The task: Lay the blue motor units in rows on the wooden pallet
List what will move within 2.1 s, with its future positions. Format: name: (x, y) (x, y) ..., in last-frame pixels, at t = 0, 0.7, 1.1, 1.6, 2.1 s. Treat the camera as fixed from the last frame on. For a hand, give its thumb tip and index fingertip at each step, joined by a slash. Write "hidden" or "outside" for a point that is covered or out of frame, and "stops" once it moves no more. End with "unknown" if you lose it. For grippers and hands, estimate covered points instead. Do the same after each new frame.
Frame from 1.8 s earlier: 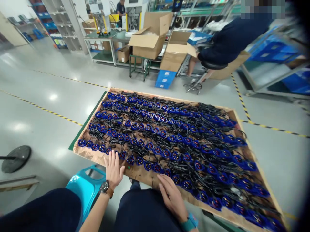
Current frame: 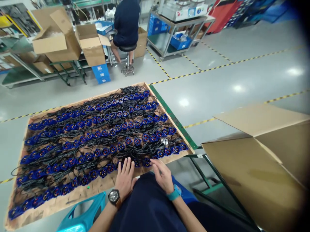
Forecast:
left hand: (134, 176)/(134, 162) (139, 177)/(140, 162) (135, 173)/(141, 162) (114, 179)/(112, 169) (89, 194)/(86, 188)
right hand: (154, 165)/(150, 160) (151, 178)/(148, 161) (163, 162)/(165, 149) (145, 164)/(145, 151) (91, 187)/(85, 183)

